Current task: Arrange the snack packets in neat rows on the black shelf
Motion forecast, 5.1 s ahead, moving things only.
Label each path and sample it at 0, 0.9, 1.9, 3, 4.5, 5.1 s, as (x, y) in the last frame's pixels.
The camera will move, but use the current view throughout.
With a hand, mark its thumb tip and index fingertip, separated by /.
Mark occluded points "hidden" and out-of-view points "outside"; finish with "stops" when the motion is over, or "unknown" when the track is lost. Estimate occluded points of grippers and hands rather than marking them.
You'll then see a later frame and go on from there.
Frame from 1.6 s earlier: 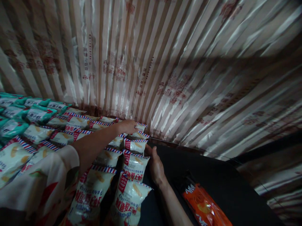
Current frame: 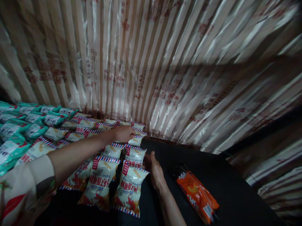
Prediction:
left hand: (133, 135)/(132, 140) (133, 137)/(133, 140) (133, 223)/(138, 209) (131, 221)/(137, 207) outside/(126, 222) (88, 203)/(99, 189)
right hand: (152, 151)/(139, 155) (149, 155)/(143, 162) (152, 156)/(140, 162) (154, 154)/(143, 149) (133, 195)/(133, 186) (129, 192)/(130, 189)

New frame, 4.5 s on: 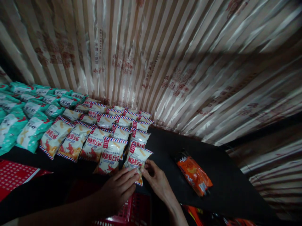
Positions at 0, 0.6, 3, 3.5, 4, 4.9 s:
cream shrimp snack packet with striped edges: (136, 163) (134, 162) (129, 160) stops
left hand: (131, 194)/(136, 187) (106, 171)/(114, 162) (87, 189)/(99, 185) (85, 175)/(96, 172) (90, 175)/(100, 172) (90, 167)/(98, 167)

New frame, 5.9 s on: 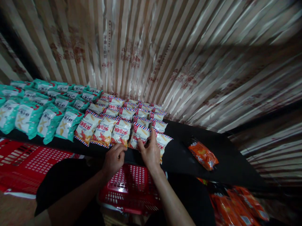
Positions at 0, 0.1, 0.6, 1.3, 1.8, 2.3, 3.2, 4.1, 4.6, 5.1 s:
left hand: (121, 151)/(127, 151) (121, 151)/(127, 151) (128, 153)/(136, 150) (132, 152)/(139, 146) (133, 152)/(141, 146) (134, 153)/(142, 147) (141, 152)/(149, 143) (146, 144)/(150, 132) stops
right hand: (140, 139)/(152, 129) (140, 140)/(149, 129) (143, 140)/(150, 130) (164, 155)/(174, 147) (160, 154)/(168, 146) (162, 151)/(170, 144) (163, 145)/(172, 138) (163, 138)/(161, 133) stops

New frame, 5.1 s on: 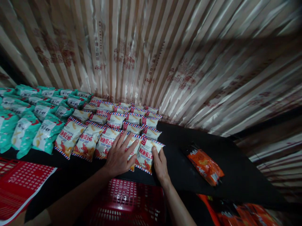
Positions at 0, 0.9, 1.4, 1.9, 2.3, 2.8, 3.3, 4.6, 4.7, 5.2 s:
left hand: (134, 155)/(139, 141) (140, 161)/(143, 147) (139, 162)/(142, 147) (136, 163)/(140, 146) (132, 163)/(135, 147) (126, 157)/(124, 138) (126, 159)/(127, 143) (123, 162)/(126, 147) (123, 161)/(125, 147) (127, 166)/(133, 155)
right hand: (153, 148)/(152, 142) (163, 141)/(161, 132) (163, 140)/(161, 132) unknown

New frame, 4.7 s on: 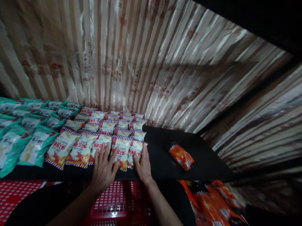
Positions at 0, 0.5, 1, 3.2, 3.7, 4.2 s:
left hand: (117, 162)/(119, 148) (121, 165)/(126, 153) (131, 175)/(137, 163) (139, 169)/(139, 161) (139, 165)/(140, 160) (139, 166)/(141, 161)
right hand: (135, 155)/(145, 144) (138, 155)/(147, 144) (149, 149)/(149, 141) (149, 122)/(141, 120) (148, 118)/(142, 117) (151, 121)/(146, 120)

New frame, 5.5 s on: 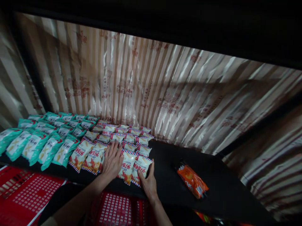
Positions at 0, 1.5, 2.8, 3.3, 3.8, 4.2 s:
left hand: (121, 157)/(122, 146) (133, 138)/(131, 135) (115, 130)/(115, 127) stops
right hand: (140, 170)/(153, 161) (141, 170)/(150, 162) (155, 167)/(161, 161) unknown

